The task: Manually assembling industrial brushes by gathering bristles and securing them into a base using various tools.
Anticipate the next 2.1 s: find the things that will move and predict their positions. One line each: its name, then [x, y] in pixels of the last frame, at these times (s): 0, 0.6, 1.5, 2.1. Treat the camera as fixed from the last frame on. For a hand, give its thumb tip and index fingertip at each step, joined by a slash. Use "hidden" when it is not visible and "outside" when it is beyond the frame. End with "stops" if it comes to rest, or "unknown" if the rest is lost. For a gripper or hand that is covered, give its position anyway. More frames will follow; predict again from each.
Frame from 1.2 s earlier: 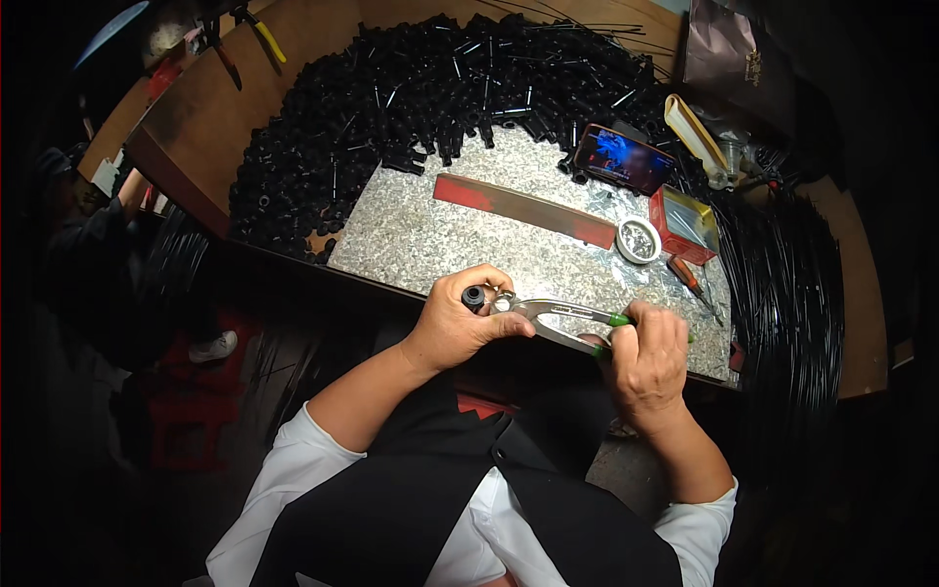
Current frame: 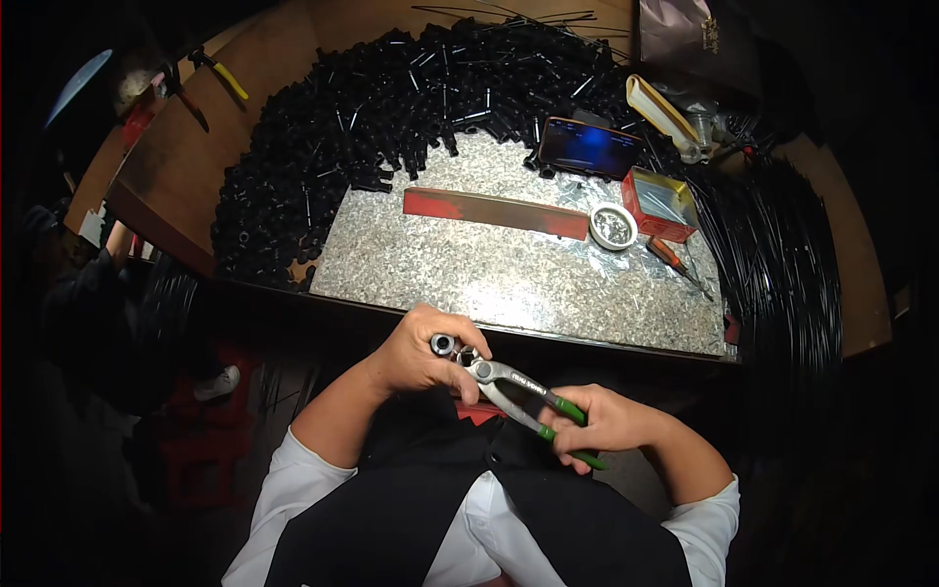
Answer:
green-handled pincers: [525, 405] [528, 376] [518, 345] [620, 228]
black tubular brush base: [442, 345] [445, 328] [444, 320] [442, 345]
left hand: [470, 411]/[483, 353] [487, 397]/[484, 340] [494, 368]/[478, 304] [495, 395]/[476, 306]
right hand: [550, 447]/[547, 426] [560, 430]/[552, 387] [539, 374]/[544, 355] [648, 245]/[645, 232]

